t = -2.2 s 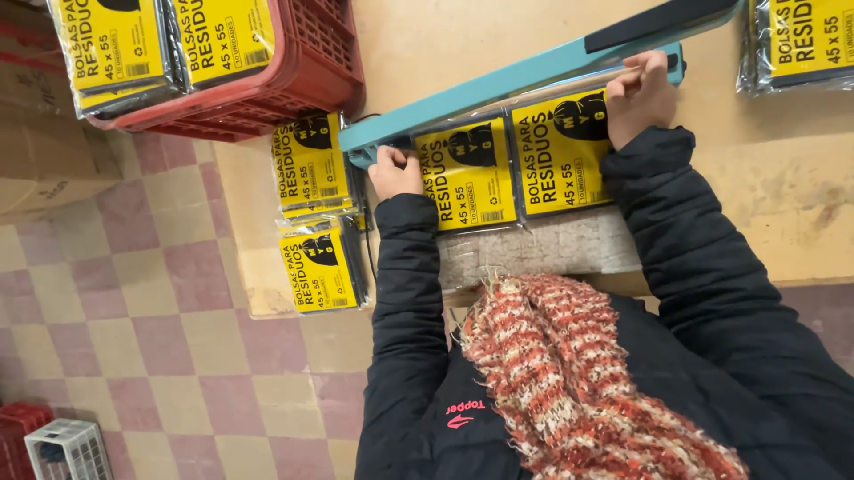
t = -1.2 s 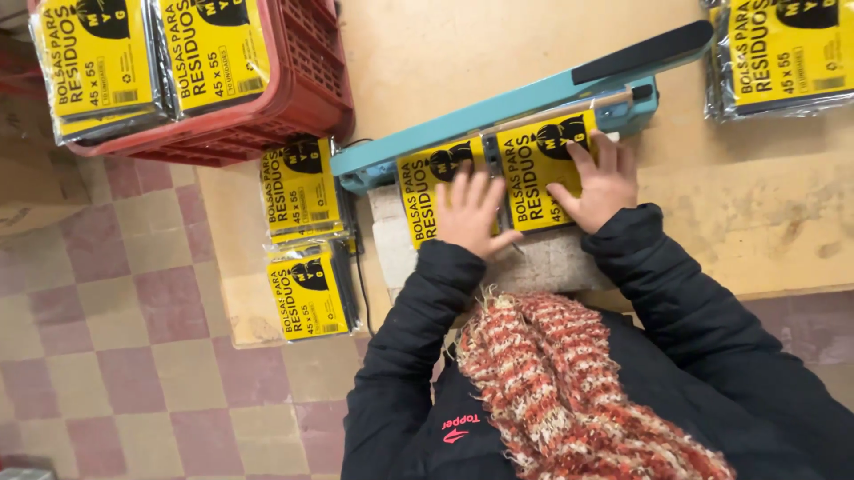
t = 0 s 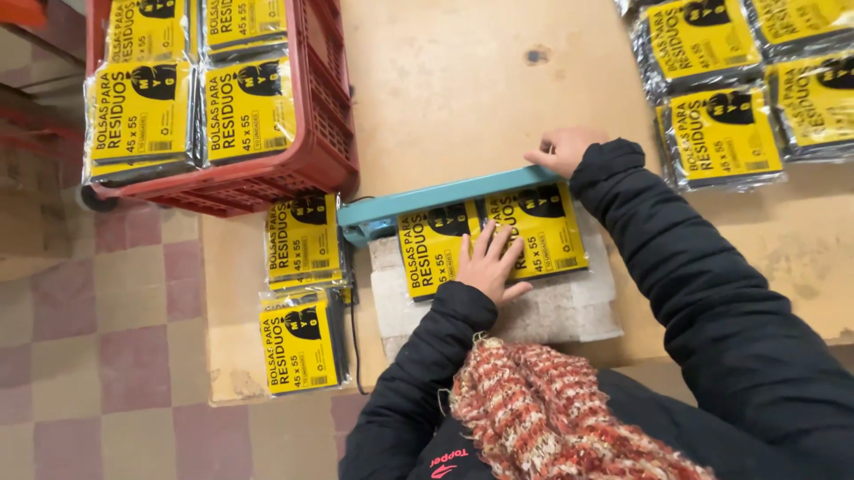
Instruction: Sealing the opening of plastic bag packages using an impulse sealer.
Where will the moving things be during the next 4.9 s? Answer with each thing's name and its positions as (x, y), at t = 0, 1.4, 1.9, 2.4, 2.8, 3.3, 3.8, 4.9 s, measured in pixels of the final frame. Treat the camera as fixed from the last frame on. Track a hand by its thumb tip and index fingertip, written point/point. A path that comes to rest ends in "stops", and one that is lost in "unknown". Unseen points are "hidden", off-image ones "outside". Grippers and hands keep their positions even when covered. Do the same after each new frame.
teal impulse sealer: (467, 191) hidden hidden hidden (506, 159) stops
yellow trash bag package: (438, 248) (450, 226) (450, 226) (450, 226) (450, 226) (450, 226) hidden hidden
yellow trash bag package: (536, 231) (511, 227) (511, 227) (511, 227) (533, 214) (520, 210) (462, 219) (644, 237)
yellow trash bag package: (302, 344) (286, 329) (283, 322) (274, 311) (447, 310) (466, 289) (476, 300) (436, 292)
left hand: (528, 286)/(517, 239) (289, 344)/(269, 364) (295, 340)/(265, 360) (275, 333)/(248, 335) (411, 301)/(403, 275) (427, 283)/(438, 257) (427, 293)/(434, 274) (390, 290)/(389, 270)

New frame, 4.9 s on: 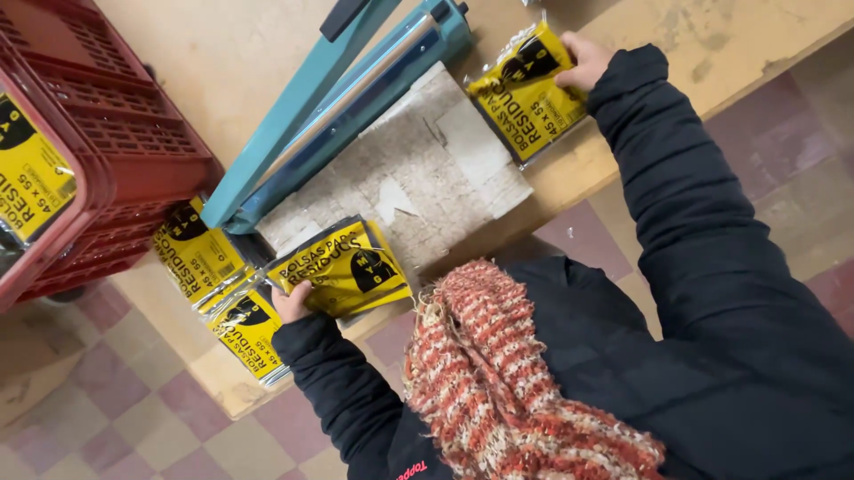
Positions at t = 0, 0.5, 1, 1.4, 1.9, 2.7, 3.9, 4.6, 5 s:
teal impulse sealer: (314, 100) (314, 100) (314, 100) (314, 100) (314, 100) (314, 100) (314, 100) (300, 129) (314, 136)
yellow trash bag package: (528, 93) (458, 155) stops
yellow trash bag package: (340, 269) (355, 215) (370, 232) (362, 257) (340, 246) (337, 207) (318, 208) (308, 213) (312, 214)
yellow trash bag package: hidden hidden hidden hidden (436, 187) (408, 142) (390, 145) (379, 145) (390, 151)
left hand: (306, 282)/(295, 263) (324, 262)/(308, 232) (325, 251)/(309, 246) (298, 304)/(290, 309) (267, 255)/(266, 252) (269, 215)/(268, 229) (377, 229)/(308, 192) (418, 218)/(376, 164) (417, 216)/(385, 169)
right hand: (552, 81)/(546, 52) (430, 218)/(402, 178) (367, 220)/(356, 204) (388, 218)/(376, 219) (423, 97)/(418, 109) (411, 55)/(417, 35) (403, 79)/(401, 68) (293, 54)/(311, 19) (351, 85)/(364, 42)

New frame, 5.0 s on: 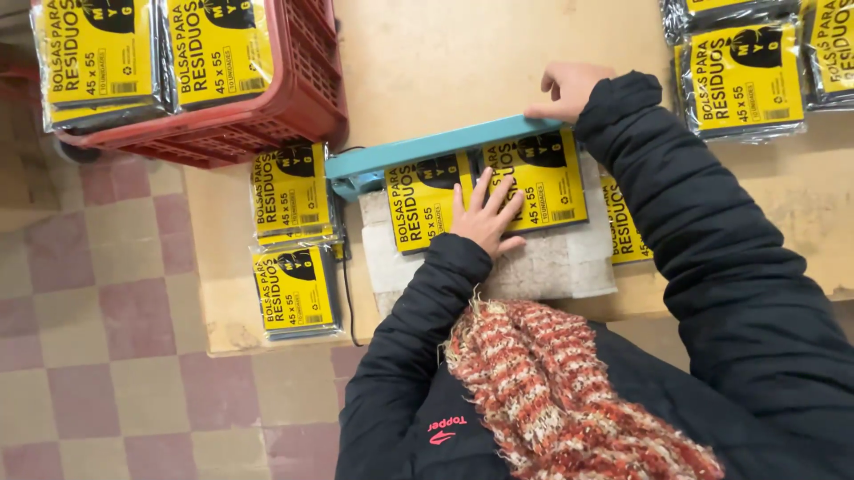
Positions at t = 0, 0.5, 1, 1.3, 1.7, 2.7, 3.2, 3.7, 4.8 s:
teal impulse sealer: (460, 140) (464, 148) (461, 146) (462, 143) (461, 139) (462, 118) stops
yellow trash bag package: (427, 201) (432, 210) (432, 210) (431, 206) (432, 202) (459, 195) (437, 198) hidden hidden
yellow trash bag package: (536, 180) (530, 184) (530, 184) (530, 184) (530, 184) (532, 167) (512, 177) (578, 193) (635, 197)
left hand: (522, 244)/(519, 193) (432, 252)/(418, 266) (384, 246)/(379, 261) (414, 220)/(383, 210) (422, 215)/(382, 196) (419, 199)/(406, 201) (420, 196)/(407, 191) (486, 214)/(474, 185) (272, 205)/(256, 213)
right hand: (527, 116)/(549, 90) (528, 129)/(547, 97) (528, 127)/(553, 94) (529, 123)/(548, 93) (526, 119)/(547, 96) (550, 151)/(571, 142) (548, 162)/(555, 151) (619, 178)/(638, 171) (336, 249)/(314, 224)

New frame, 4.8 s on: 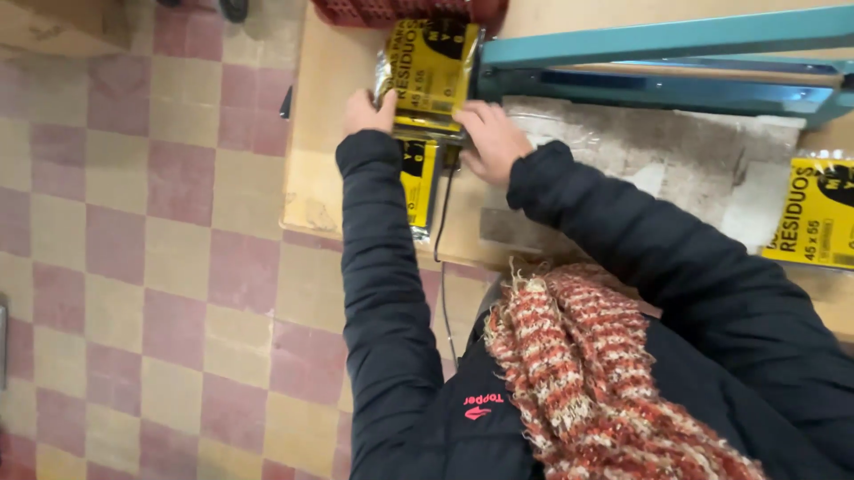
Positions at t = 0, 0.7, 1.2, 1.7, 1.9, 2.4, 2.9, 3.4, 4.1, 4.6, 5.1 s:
teal impulse sealer: (674, 53) (674, 53) (674, 53) (674, 53) (674, 53) (674, 53) (674, 53) (674, 53) (674, 53) (674, 53) (617, 64)
yellow trash bag package: (430, 69) (410, 63) (523, 162) (603, 200) (572, 228) (557, 214) (551, 149) (552, 132) (571, 119) (566, 123) (557, 128)
yellow trash bag package: hidden hidden hidden hidden (607, 174) (622, 171) (665, 143) (668, 138) (664, 141) (712, 116) (697, 122)
left hand: (392, 92)/(370, 95) (398, 87)/(393, 74) (487, 157)/(479, 138) (554, 144)/(561, 142) (536, 160)/(534, 153) (520, 156)/(516, 151) (503, 101)/(488, 106) (505, 81)/(486, 101) (589, 165)/(578, 103) (589, 158)/(574, 103) (660, 204)/(681, 137)
right hand: (466, 154)/(457, 118) (447, 112)/(448, 94) (553, 163)/(557, 131) (676, 166)/(656, 173) (674, 159)/(658, 167) (691, 136)/(692, 135) (745, 92)/(750, 87) (747, 82)/(751, 82) (741, 88)/(751, 83) (767, 70)/(786, 74) (708, 33)/(737, 30)

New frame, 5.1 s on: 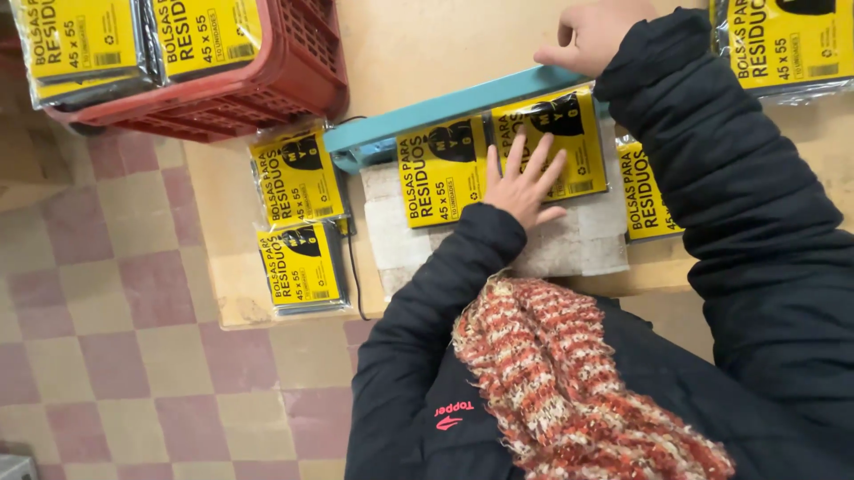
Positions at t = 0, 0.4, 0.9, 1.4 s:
left hand: (561, 211)/(554, 150) (559, 209)/(556, 153) (503, 214)/(481, 213) (299, 245)/(267, 255)

